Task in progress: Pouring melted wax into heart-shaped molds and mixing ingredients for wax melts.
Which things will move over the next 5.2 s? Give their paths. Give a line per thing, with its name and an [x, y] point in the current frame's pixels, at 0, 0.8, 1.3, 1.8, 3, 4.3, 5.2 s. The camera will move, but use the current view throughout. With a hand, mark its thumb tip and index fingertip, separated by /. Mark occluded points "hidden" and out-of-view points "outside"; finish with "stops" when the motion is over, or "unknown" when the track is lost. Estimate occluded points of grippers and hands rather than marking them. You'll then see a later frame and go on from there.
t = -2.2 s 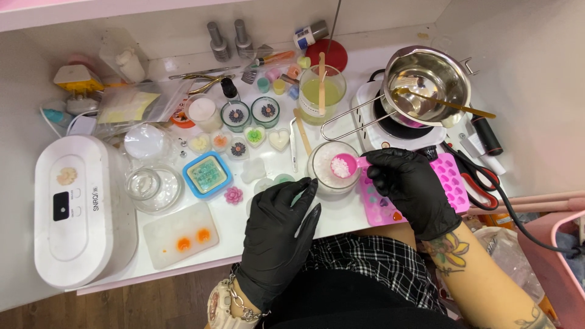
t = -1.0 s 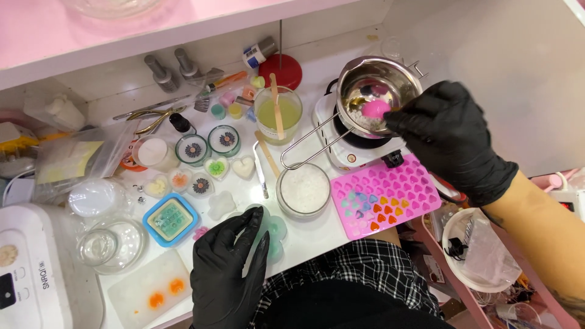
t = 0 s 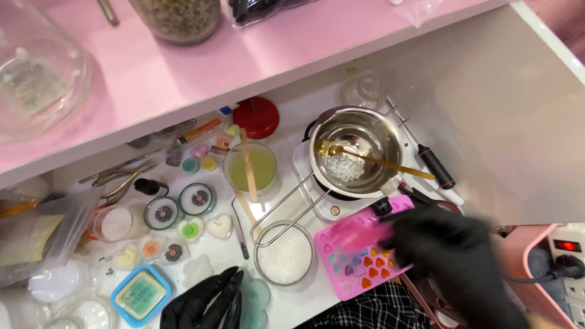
pink plastic measuring scoop: [356, 235] [291, 241] stops
small flip-top pot of neon yellow pigment: [232, 130] [232, 130] [232, 130] [232, 130] hidden [350, 314] [338, 291]
left hand: [241, 276]/[243, 257] [193, 142]/[193, 131] [228, 132]/[217, 116] [237, 100]/[235, 89] [178, 103]/[172, 99] [333, 324]/[344, 310] [338, 296]/[348, 281]
right hand: [402, 229]/[390, 219] [366, 258]/[359, 232] [380, 255]/[374, 230] [375, 250]/[370, 226] [379, 248]/[372, 224] outside/[358, 305] [353, 327]/[346, 310]

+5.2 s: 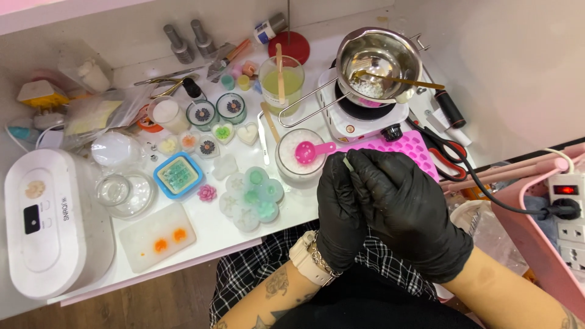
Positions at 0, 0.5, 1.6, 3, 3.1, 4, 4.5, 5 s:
long gold stirring spoon: [399, 80] [399, 80] [399, 80] [399, 80] [399, 80] [394, 76] [399, 52] [443, 57]
small flip-top pot of neon yellow pigment: [347, 164] hidden [376, 153] [346, 161] [338, 165] [335, 173] [332, 173] [351, 168]
left hand: [347, 172]/[357, 170] [363, 168]/[371, 164] [360, 166]/[374, 156] [330, 156]/[357, 163] [328, 167]/[348, 162] [347, 180]/[344, 161] [346, 173]/[341, 148] [361, 170]/[354, 143]
right hand: [357, 187]/[354, 157] [380, 192]/[361, 155] [376, 183]/[362, 140] [437, 116]/[391, 120] [477, 118]/[433, 117] [434, 70]/[430, 69] [421, 59]/[412, 44] [507, 35]/[484, 41]

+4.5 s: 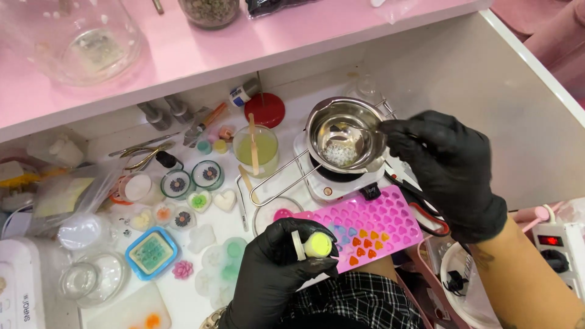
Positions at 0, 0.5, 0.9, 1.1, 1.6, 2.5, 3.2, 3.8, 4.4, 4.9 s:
long gold stirring spoon: [370, 131] [414, 130] [370, 143] [376, 141] [376, 141] [370, 144] [408, 136] [444, 204] [423, 195] [416, 184]
small flip-top pot of neon yellow pigment: [317, 245] [332, 236] [324, 243] [326, 245] [322, 244] [338, 220] [341, 223] [346, 222] [348, 225] [351, 218]
left hand: [327, 261]/[320, 231] [342, 257]/[334, 225] [334, 261]/[325, 229] [336, 265]/[328, 234] [332, 262]/[324, 231] [340, 233]/[346, 220] [346, 238]/[347, 215] [350, 240]/[344, 212] [352, 244]/[348, 216] [354, 239]/[349, 211]
right hand: [390, 142]/[380, 128] [470, 117]/[450, 120] [416, 149]/[416, 133] [375, 199]/[396, 185] [365, 197]/[386, 187] [403, 155]/[410, 135] [444, 139]/[433, 136] [515, 199]/[483, 205] [479, 171]/[458, 184] [470, 158]/[449, 161]

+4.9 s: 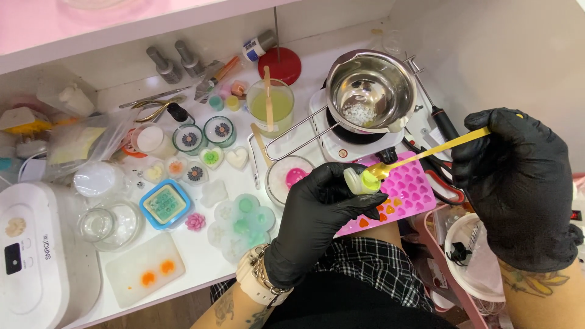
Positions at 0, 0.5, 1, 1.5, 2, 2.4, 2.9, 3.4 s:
long gold stirring spoon: [439, 149] [425, 88] [395, 96] stops
small flip-top pot of neon yellow pigment: [368, 181] [363, 182] [363, 187] [376, 229] [363, 230] [350, 201] [323, 236] [227, 84]
left hand: [370, 201]/[366, 173] [370, 197]/[367, 176] [365, 205]/[366, 179] [372, 250]/[377, 196] [368, 249]/[367, 225] [332, 246]/[309, 193] [331, 270]/[318, 202] [186, 269]/[154, 240]
right hand: [503, 120]/[478, 124] [467, 68]/[450, 74] [465, 90]/[460, 78] [379, 259]/[341, 204] [374, 249]/[355, 219] [344, 216]/[343, 182] [331, 250]/[325, 211] [232, 95]/[225, 77]

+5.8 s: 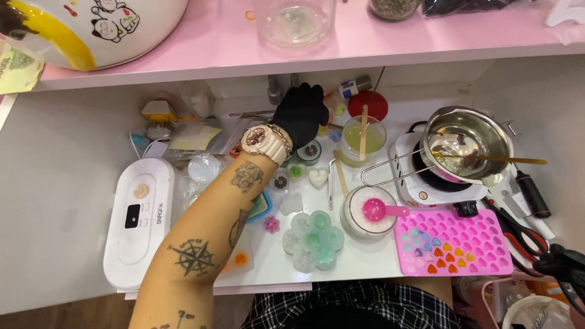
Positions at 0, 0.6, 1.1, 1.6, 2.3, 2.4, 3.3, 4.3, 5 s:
left hand: [321, 119]/[323, 121] [327, 118]/[335, 77] [228, 246]/[237, 235] [292, 270]/[298, 255] [295, 262]/[302, 248] [294, 261]/[302, 247] [288, 264]/[296, 248] [285, 263]/[293, 247] [313, 260]/[323, 242]

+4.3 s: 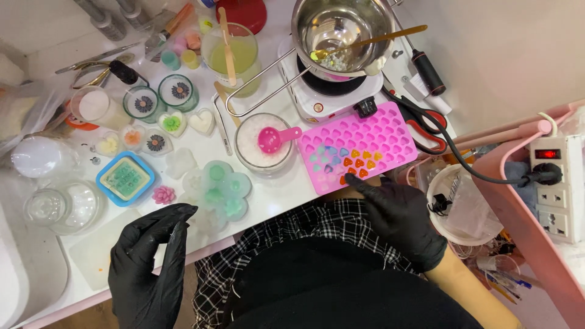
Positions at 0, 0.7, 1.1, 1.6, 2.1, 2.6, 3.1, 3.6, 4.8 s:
long gold stirring spoon: [371, 40] [371, 40] [366, 22] [377, 20] [363, 35] [355, 21] [360, 15] [365, 31] [369, 31]
left hand: [183, 229]/[185, 209] [205, 216]/[205, 192] [277, 114]/[263, 55] [280, 97]/[274, 52] [280, 93]/[269, 50] [282, 92]/[272, 55] [282, 94]/[272, 53] [281, 95]/[271, 54] [278, 90]/[270, 50]
right hand: [364, 203]/[346, 180] [425, 99]/[444, 66] [403, 13]/[397, 13] [396, 51]/[389, 32] [400, 72]/[379, 49] [383, 62]/[377, 40] [394, 57]/[381, 31] [393, 54]/[388, 35] [409, 62]/[392, 38]

